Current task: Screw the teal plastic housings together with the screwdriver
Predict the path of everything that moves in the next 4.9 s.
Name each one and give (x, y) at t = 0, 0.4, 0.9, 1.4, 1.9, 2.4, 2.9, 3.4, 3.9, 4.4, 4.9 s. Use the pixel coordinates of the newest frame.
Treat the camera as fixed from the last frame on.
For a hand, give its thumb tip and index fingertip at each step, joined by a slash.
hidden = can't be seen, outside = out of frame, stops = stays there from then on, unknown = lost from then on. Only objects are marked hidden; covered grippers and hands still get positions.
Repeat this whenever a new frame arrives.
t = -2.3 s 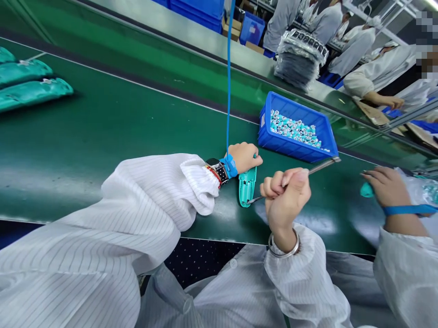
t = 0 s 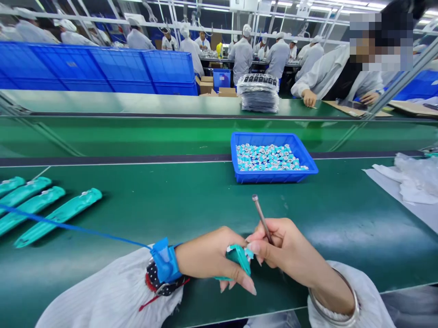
metal screwdriver: (267, 232) (267, 243) (288, 233) (284, 221) (278, 204) (263, 205) (253, 212) (280, 202) (271, 204) (267, 220) (276, 253)
teal plastic housing: (234, 263) (218, 268) (245, 248) (349, 193) stops
teal plastic housing: (59, 217) (59, 217) (59, 217) (94, 218) (228, 235) (225, 233) (221, 237) stops
left hand: (260, 304)/(247, 279) (257, 301)/(239, 280) (216, 232)/(214, 216) (132, 195)/(129, 186) (245, 200)/(240, 203) (246, 200)/(242, 205) (249, 204)/(246, 212) (248, 202)/(245, 208) (249, 201)/(245, 208) (247, 201)/(244, 206) (247, 200)/(244, 203)
right hand: (243, 249)/(251, 251) (242, 259)/(251, 258) (277, 222)/(277, 227) unknown

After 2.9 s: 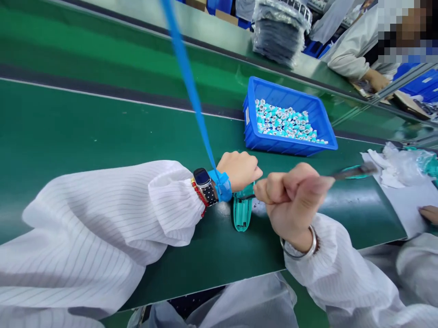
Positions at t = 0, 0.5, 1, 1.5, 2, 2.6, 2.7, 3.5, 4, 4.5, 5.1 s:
metal screwdriver: (315, 182) (340, 174) (328, 176) (336, 195) (333, 229) (299, 210) (288, 206) (281, 193) (286, 193) (291, 206) (291, 208)
teal plastic housing: (243, 204) (243, 204) (243, 203) (242, 205) (240, 205) (242, 204) (241, 204) (235, 205) (234, 201) (233, 201) (237, 205)
left hand: (258, 170)/(250, 178) (257, 168)/(249, 174) (258, 167)/(249, 174) (256, 167)/(249, 171) (256, 166)/(248, 169) (255, 164)/(248, 167) (254, 163)/(247, 165) (232, 156)/(228, 164) (231, 163)/(227, 168) (228, 171)/(224, 176) (235, 172)/(229, 178)
right hand: (325, 172)/(296, 199) (369, 155)/(330, 191) (353, 159)/(318, 194) (365, 191)/(323, 218) (362, 225)/(320, 245) (294, 216)/(276, 234) (288, 207)/(271, 224) (286, 189)/(263, 201) (303, 180)/(276, 197) (305, 197)/(282, 217) (308, 200)/(283, 220)

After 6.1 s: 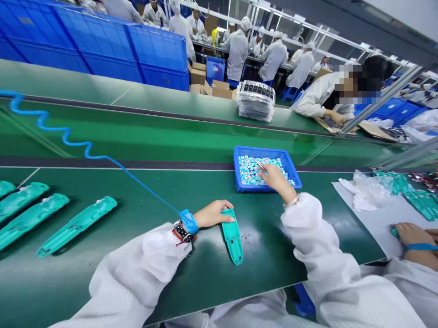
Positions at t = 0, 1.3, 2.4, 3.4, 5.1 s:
metal screwdriver: (264, 169) (249, 170) (266, 192) (255, 204) (330, 217)
teal plastic housing: (232, 236) (220, 212) (229, 229) (218, 239) (317, 202)
teal plastic housing: (77, 226) (77, 226) (77, 226) (77, 226) (159, 216)
small teal and white part: hidden hidden (249, 201) (242, 216) hidden
left hand: (237, 220)/(235, 211) (229, 194)/(236, 200) (235, 212)/(242, 233) (233, 211)/(233, 250) (174, 202)/(168, 188)
right hand: (254, 169)/(256, 170) (243, 176)/(246, 175) (247, 192)/(246, 195) (243, 224)/(245, 219) (338, 199)/(332, 200)

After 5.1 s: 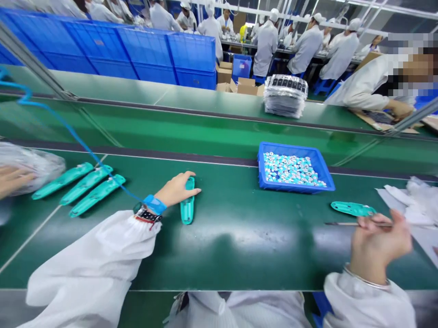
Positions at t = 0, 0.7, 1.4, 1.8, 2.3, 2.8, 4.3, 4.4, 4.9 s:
metal screwdriver: (370, 224) (279, 204) (271, 204) (285, 202) (290, 202) (287, 209) (289, 246) (291, 232) (298, 175)
teal plastic housing: (188, 200) (253, 218) (253, 221) (254, 219) (255, 219) (255, 221) (258, 219) (258, 220) (251, 217)
left hand: (201, 189)/(195, 177) (263, 196)/(257, 198) (265, 197)/(258, 201) (267, 197)/(258, 200) (267, 197)/(259, 199) (266, 196)/(258, 200) (266, 195)/(259, 196) (266, 195)/(259, 196) (269, 196)/(259, 204)
right hand: (383, 204)/(375, 205) (300, 196)/(284, 210) (273, 203)/(268, 217) (302, 195)/(289, 211) (302, 197)/(291, 214) (292, 206)/(283, 221) (287, 244)/(277, 251) (305, 229)/(290, 245) (289, 176)/(294, 170)

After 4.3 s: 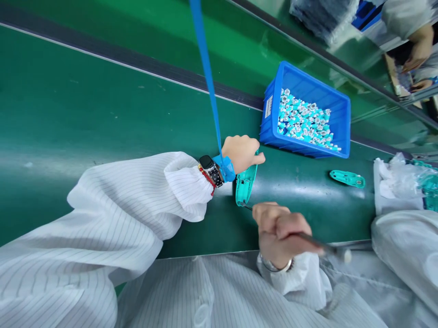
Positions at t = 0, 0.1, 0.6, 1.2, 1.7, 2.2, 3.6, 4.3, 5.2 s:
metal screwdriver: (301, 235) (308, 217) (310, 135) (309, 111) (331, 137) (315, 151) (341, 196) (320, 180) (315, 178)
teal plastic housing: (246, 181) (245, 182) (238, 179) (245, 171) (234, 173) (244, 163) (336, 180) stops
teal plastic housing: hidden hidden hidden hidden hidden hidden (6, 126) (268, 188) (261, 190)
small teal and white part: hidden hidden hidden hidden (293, 147) (281, 156) hidden hidden hidden
left hand: (261, 154)/(250, 154) (262, 154)/(250, 154) (270, 158)/(251, 164) (285, 138)/(266, 150) (303, 189)/(268, 186) (282, 191)/(249, 177) (88, 127)/(88, 100) (262, 160)/(254, 158) (266, 160)/(255, 160)
right hand: (312, 243)/(274, 230) (342, 224)/(298, 229) (300, 135)/(307, 128) (293, 113)/(294, 118) (299, 143)/(294, 146) (281, 156)/(283, 161) (351, 188)/(343, 179) (362, 176)/(311, 190) (330, 177)/(295, 188)

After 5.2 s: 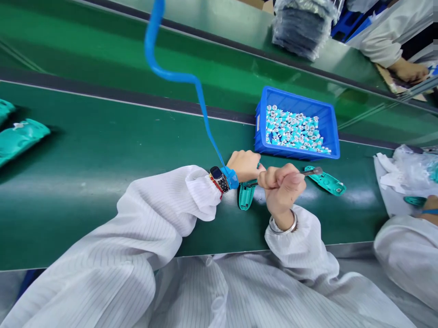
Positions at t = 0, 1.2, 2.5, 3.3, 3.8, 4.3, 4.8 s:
metal screwdriver: (291, 177) (300, 186) (292, 215) (298, 180) (277, 122) (290, 126) (300, 119)
left hand: (262, 167)/(254, 167) (260, 165)/(254, 166) (261, 164)/(255, 164) (260, 159)/(254, 166) (262, 126)/(252, 145) (268, 131)/(256, 146) (267, 123)/(252, 133)
right hand: (299, 175)/(279, 187) (317, 187)/(293, 197) (299, 216)/(283, 218) (299, 173)/(289, 187) (270, 131)/(274, 123) (281, 130)/(290, 119) (292, 122)/(292, 122)

